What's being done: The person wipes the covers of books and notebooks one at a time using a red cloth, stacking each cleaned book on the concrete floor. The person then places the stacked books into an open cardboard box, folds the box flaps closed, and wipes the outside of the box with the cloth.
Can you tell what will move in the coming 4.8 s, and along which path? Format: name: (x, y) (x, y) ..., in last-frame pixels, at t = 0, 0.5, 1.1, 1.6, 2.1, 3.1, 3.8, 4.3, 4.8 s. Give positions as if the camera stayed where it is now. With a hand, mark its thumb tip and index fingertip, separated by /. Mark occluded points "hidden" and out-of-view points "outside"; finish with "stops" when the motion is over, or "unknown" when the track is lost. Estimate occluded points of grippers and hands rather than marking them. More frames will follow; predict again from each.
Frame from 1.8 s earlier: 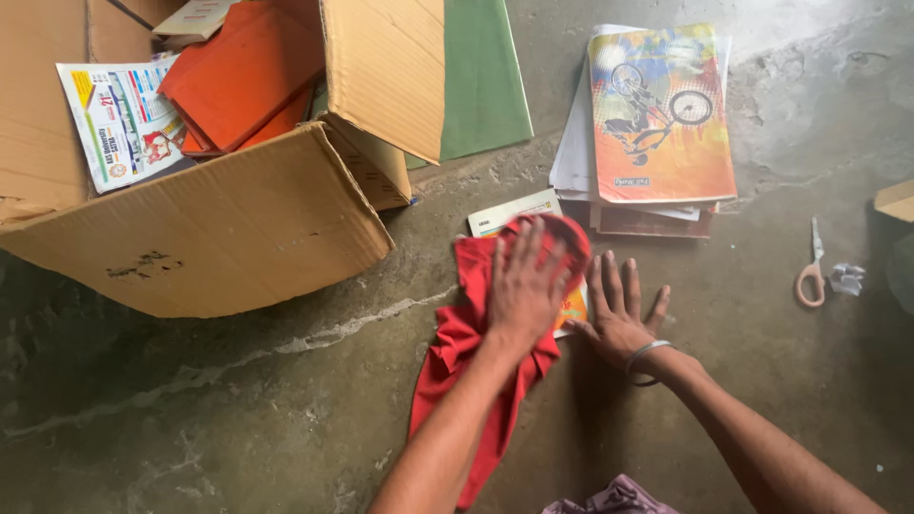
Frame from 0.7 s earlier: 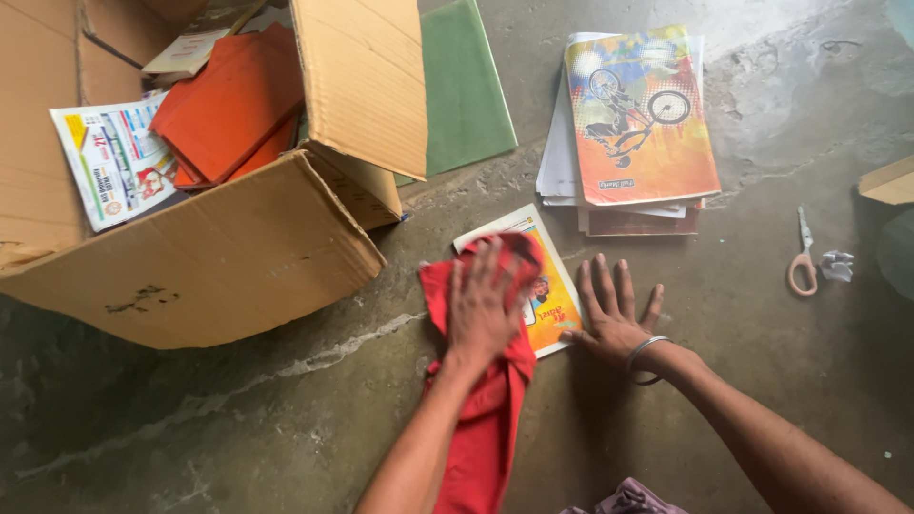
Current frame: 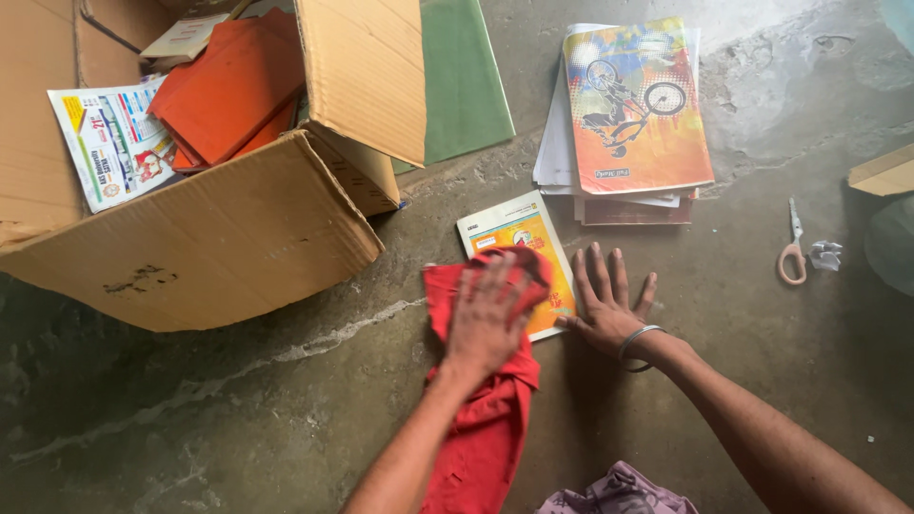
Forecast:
red cloth: (483, 374) (497, 341) (416, 407) (411, 401) (411, 401) (411, 401) (411, 401) (425, 413) (440, 300)
small yellow booklet: (520, 268) (520, 268) (520, 268) (518, 277) (426, 120) (203, 67) stops
orange notebook with bicycle cover: (638, 107) (638, 107) (638, 107) (638, 107) (638, 107) (635, 112) (550, 254) (515, 296) (510, 287)
left hand: (529, 314)/(526, 271) (554, 273)/(548, 237) (460, 332)/(439, 288) (520, 303)/(511, 290) (387, 173)/(379, 143) (326, 146)/(283, 121) (413, 243)/(379, 200) (414, 297)/(405, 271) (518, 238)/(501, 202)
right hand: (558, 321)/(581, 259) (561, 316)/(579, 256) (554, 316)/(574, 253) (551, 320)/(575, 253) (550, 318)/(568, 254) (594, 205)/(603, 156) (531, 326)/(535, 313) (542, 341)/(570, 239) (569, 337)/(570, 243)

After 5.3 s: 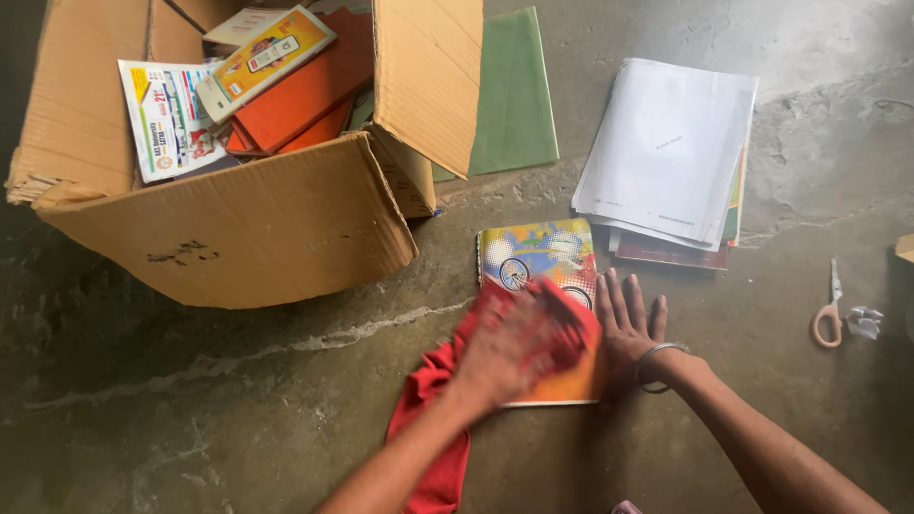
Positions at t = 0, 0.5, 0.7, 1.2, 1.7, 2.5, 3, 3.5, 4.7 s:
red cloth: (471, 374) (504, 350) (483, 396) (501, 342) (488, 357) (488, 381) (503, 399) (481, 435) (472, 394)
orange notebook with bicycle cover: (540, 307) (540, 307) (540, 307) (540, 307) (540, 307) (540, 307) (540, 307) (521, 327) (529, 336)
left hand: (549, 361)/(550, 327) (600, 323)/(594, 281) (578, 395)/(580, 353) (548, 261)/(533, 228) (527, 295)/(513, 257) (541, 342)/(536, 307) (569, 341)/(562, 299) (530, 338)/(539, 313) (410, 286)/(424, 282)
right hand: (598, 403)/(604, 282) (602, 399)/(594, 297) (594, 397)/(594, 290) (599, 399)/(604, 278) (598, 405)/(592, 278) (599, 410)/(597, 283) (597, 403)/(590, 289) (588, 380)/(596, 328) (568, 388)/(598, 297)

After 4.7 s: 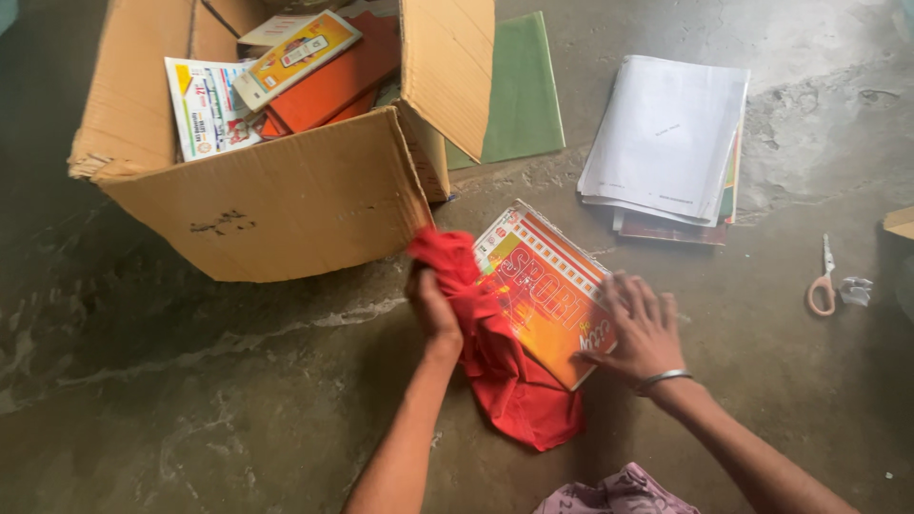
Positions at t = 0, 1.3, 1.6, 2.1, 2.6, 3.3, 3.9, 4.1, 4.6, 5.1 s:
red cloth: (493, 350) (500, 347) (508, 323) (487, 349) (531, 352) (509, 340) (487, 347) (506, 332) (509, 356) (522, 335)
orange notebook with bicycle cover: (546, 293) (553, 271) stops
left hand: (432, 264)/(444, 262) (537, 302)/(531, 280) (559, 261)/(546, 240) (522, 300)/(519, 274) (594, 314)/(590, 287) (563, 269)/(547, 246) (528, 280)/(518, 252) (553, 258)/(540, 235) (557, 326)/(552, 299) (588, 275)/(573, 246)
right hand: (580, 361)/(607, 273) (585, 371)/(628, 281) (586, 374)/(627, 279) (588, 376)/(627, 279) (590, 376)/(626, 277) (588, 384)/(628, 283) (585, 383)/(627, 282) (583, 380)/(630, 284) stops

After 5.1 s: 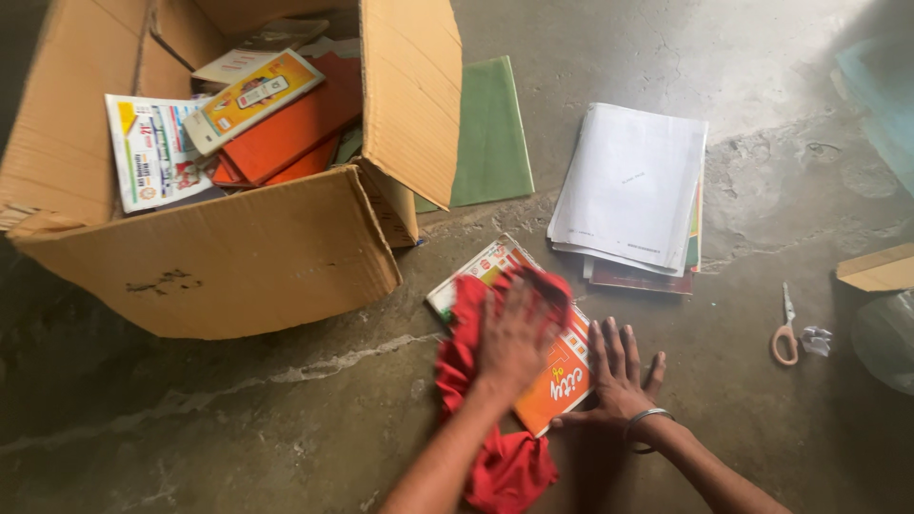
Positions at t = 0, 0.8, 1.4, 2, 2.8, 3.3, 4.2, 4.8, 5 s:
red cloth: (493, 388) (490, 377) (463, 384) (510, 431) (430, 445) (430, 445) (430, 445) (430, 445) (437, 452)
orange notebook with bicycle cover: (520, 334) (520, 334) (520, 334) (520, 334) (519, 339) (395, 98) (267, 95) stops
white printed paper booklet: (630, 186) (630, 186) (630, 186) (630, 186) (630, 186) (630, 186) (623, 184) (616, 220) (538, 306)
left hand: (558, 325)/(543, 294) (548, 306)/(533, 281) (505, 308)/(492, 280) (561, 403)/(557, 370) (521, 367)/(511, 359) (352, 164)/(346, 141) (374, 190)/(339, 161) (416, 264)/(382, 230) (453, 380)/(419, 337)
right hand: (557, 427)/(599, 328) (556, 428)/(600, 328) (556, 430)/(598, 325) (559, 426)/(601, 327) (560, 414)/(599, 322) (563, 391)/(590, 320) (653, 261)/(672, 274) (595, 308)/(599, 325) (512, 401)/(502, 376)

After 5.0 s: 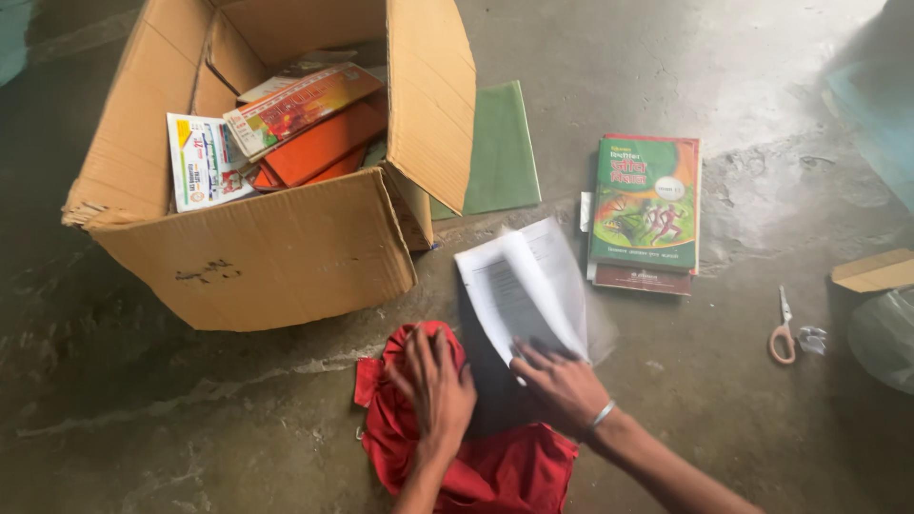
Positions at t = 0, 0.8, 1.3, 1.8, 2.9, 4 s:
red cloth: (450, 435) (510, 397) (520, 366) (480, 348) (517, 374) (518, 368)
white printed paper booklet: (517, 307) (534, 283) stops
left hand: (467, 367)/(438, 325) (569, 361)/(583, 323) (588, 318)/(584, 276) (532, 275)/(521, 238) (588, 347)/(582, 301) (582, 342)/(585, 298)
right hand: (522, 387)/(514, 362) (566, 389)/(593, 301) (562, 390)/(598, 309) (557, 396)/(599, 305) (565, 391)/(597, 310) (570, 401)/(603, 317)

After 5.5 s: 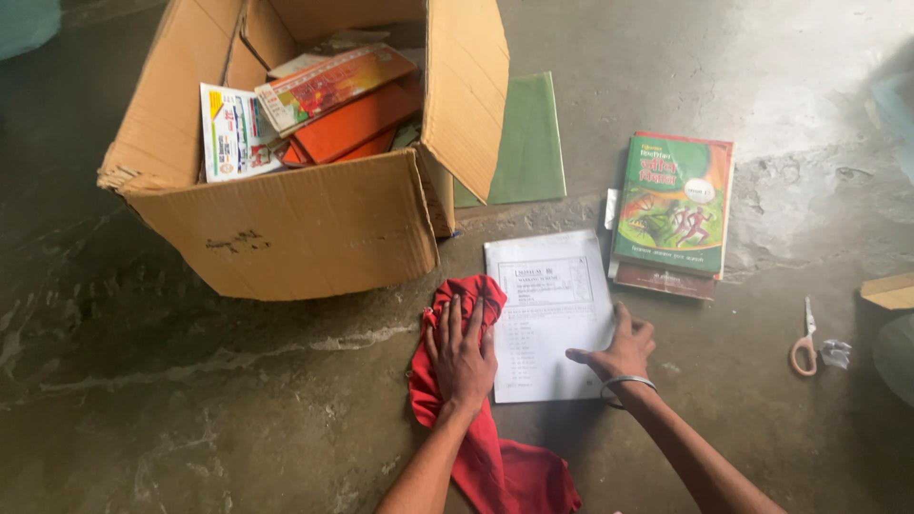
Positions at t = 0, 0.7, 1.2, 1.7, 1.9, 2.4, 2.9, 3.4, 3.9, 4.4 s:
red cloth: (464, 400) (466, 406) (465, 409) (464, 412) (466, 414) (464, 414) (464, 417) (504, 398) (532, 339) (505, 349)
white printed paper booklet: (551, 317) (550, 309) (549, 312) (601, 288) (608, 275) (655, 217) (561, 305) stops
left hand: (490, 329)/(478, 298) (490, 329)/(478, 300) (489, 330)/(477, 302) (488, 332)/(477, 303) (488, 333)/(477, 303) (488, 332)/(477, 302) (485, 334)/(476, 302) (518, 314)/(515, 291) (579, 270)/(565, 239) (541, 281)/(531, 247)
right hand: (572, 352)/(620, 307) (615, 301)/(605, 306) (613, 300)/(611, 310) (631, 282)/(635, 275) (650, 272)/(653, 266) (700, 210)/(701, 213) (623, 330)/(640, 314) (586, 384)/(606, 310) (584, 387)/(611, 311) (583, 390)/(616, 312)

